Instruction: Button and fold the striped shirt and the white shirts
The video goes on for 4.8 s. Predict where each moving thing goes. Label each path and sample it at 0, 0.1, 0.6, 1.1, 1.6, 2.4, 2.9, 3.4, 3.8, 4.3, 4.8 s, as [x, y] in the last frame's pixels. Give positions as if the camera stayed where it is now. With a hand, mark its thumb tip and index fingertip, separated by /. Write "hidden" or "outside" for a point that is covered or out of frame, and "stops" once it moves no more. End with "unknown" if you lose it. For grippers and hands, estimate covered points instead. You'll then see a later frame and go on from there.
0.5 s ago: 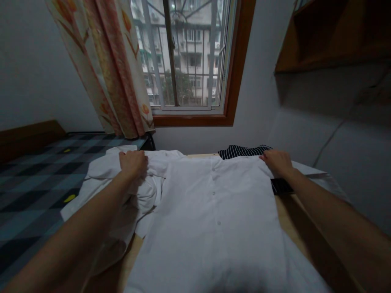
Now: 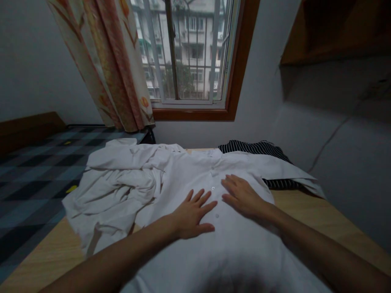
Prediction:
white button-up shirt: [217, 216] [216, 219] [218, 224] [218, 234] [219, 229] [221, 227] [218, 227] [217, 227] [219, 228] stops
left hand: [214, 229]/[217, 202] [213, 238]/[219, 208] outside/[229, 285] outside [211, 210]/[211, 192] [213, 202]/[211, 198] [213, 202]/[212, 202] [212, 201]/[209, 199] [215, 201]/[218, 201] [219, 201]/[218, 198] [219, 201]/[216, 198]
right hand: [225, 195]/[223, 182] [225, 205]/[221, 190] [231, 207]/[226, 196] [234, 208]/[229, 199] [229, 231]/[230, 233] [229, 215]/[232, 215] [226, 209]/[223, 205] [217, 203]/[219, 200] [227, 202]/[228, 204] [227, 202]/[223, 197] [222, 199]/[222, 196]

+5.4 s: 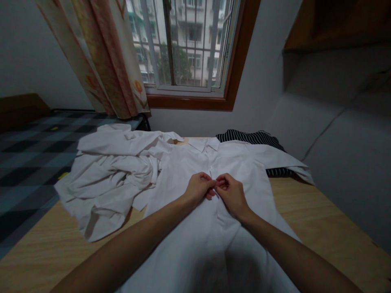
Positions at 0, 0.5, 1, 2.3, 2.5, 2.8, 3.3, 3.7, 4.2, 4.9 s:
white button-up shirt: [217, 211] [217, 210] [215, 204] [213, 187] [214, 190] [216, 193] [216, 193] [217, 197] stops
left hand: [216, 183]/[212, 181] [210, 185]/[211, 185] [185, 149]/[181, 142] [198, 290]/[216, 238] [199, 255]/[211, 245] [195, 235]/[205, 235] [193, 236]/[202, 235] [205, 268]/[214, 264] [207, 195]/[209, 197] [215, 201]/[219, 190]
right hand: [216, 186]/[216, 182] [216, 183]/[221, 181] [253, 151]/[260, 142] [265, 260]/[248, 237] [269, 244]/[257, 242] [287, 243]/[279, 240] [299, 230]/[290, 233] [280, 236]/[274, 235] [224, 207]/[221, 205] [219, 198]/[221, 202]

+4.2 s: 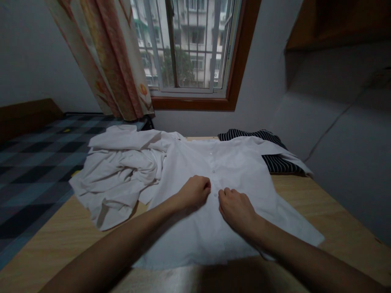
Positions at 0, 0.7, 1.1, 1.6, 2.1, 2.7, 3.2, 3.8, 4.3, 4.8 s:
white button-up shirt: [214, 192] [216, 192] [218, 194] [219, 195] [219, 195] [218, 195] [218, 194] [217, 191] [218, 201] hidden
left hand: [208, 190]/[210, 192] [216, 196]/[220, 186] [215, 195]/[215, 195] [215, 193]/[214, 195] [217, 194]/[216, 199] [220, 190]/[218, 195] [215, 189]/[216, 193] [202, 266]/[200, 245] [199, 275]/[191, 282] unknown
right hand: [224, 202]/[222, 200] [219, 193]/[221, 197] [225, 194]/[222, 197] [223, 192]/[219, 194] [221, 192]/[219, 196] [221, 193]/[219, 194] [220, 189]/[223, 192] [274, 249]/[263, 248] [256, 259]/[258, 266] unknown

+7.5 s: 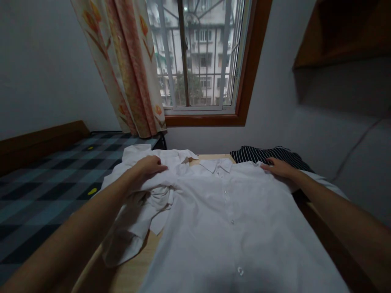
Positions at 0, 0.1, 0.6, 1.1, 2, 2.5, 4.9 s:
white button-up shirt: [232, 221] [232, 221] [222, 208] [227, 213] [231, 218] [230, 217] [228, 216]
left hand: [167, 167]/[160, 168] [166, 168]/[160, 170] [162, 154]/[159, 151] outside/[233, 272] [263, 178]/[261, 171] [285, 212]/[287, 193] [226, 166]/[235, 181]

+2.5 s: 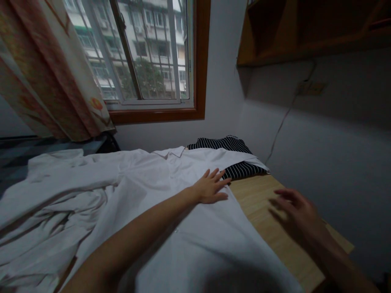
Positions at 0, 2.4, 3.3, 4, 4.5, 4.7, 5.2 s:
white button-up shirt: [180, 216] [176, 215] [175, 210] [185, 203] [187, 200] [182, 203] [175, 212]
left hand: [226, 196]/[229, 178] [169, 165]/[183, 178] [164, 218]/[163, 212] [214, 148]/[211, 149] unknown
right hand: [281, 199]/[275, 193] [215, 159]/[212, 154] [214, 149]/[213, 147] [225, 161]/[225, 166] [232, 160]/[229, 162] [232, 161]/[230, 162] [214, 150]/[217, 149]

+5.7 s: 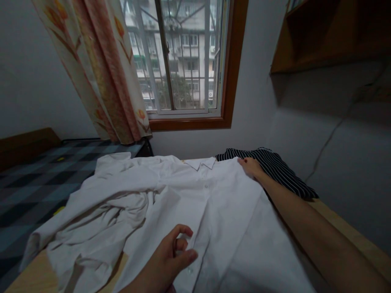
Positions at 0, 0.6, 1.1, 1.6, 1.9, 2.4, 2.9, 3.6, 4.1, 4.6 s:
white button-up shirt: [208, 222] [207, 221] [212, 221] [212, 221] [212, 217] [209, 215] [209, 216] [208, 221] [208, 229] [210, 233]
left hand: [197, 249]/[191, 240] [192, 237]/[188, 228] [207, 215]/[206, 195] [212, 274]/[215, 259] [210, 262]/[215, 241] [201, 247]/[203, 232] [214, 282]/[227, 251] outside/[229, 266] [88, 204]/[116, 196] [59, 167]/[49, 167]
right hand: [241, 160]/[243, 164] [254, 162]/[253, 163] [265, 180]/[259, 177] [282, 184]/[274, 179] [258, 158]/[248, 150] [250, 154]/[248, 154] [246, 164]/[242, 165] [231, 171]/[238, 162] [231, 180]/[237, 170] [230, 180]/[235, 171]

